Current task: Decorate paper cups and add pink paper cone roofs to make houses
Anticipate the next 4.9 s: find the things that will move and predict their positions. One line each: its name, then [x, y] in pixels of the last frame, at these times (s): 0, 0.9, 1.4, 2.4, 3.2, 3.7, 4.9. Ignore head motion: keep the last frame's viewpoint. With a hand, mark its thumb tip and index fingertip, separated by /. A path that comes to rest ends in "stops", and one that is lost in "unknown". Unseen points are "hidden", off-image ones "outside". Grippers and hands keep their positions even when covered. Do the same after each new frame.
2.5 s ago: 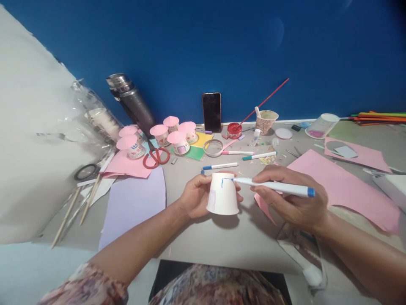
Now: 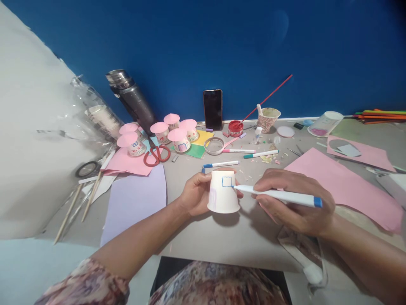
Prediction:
left hand: [211, 176]/[233, 173] [216, 180]/[237, 174] stops

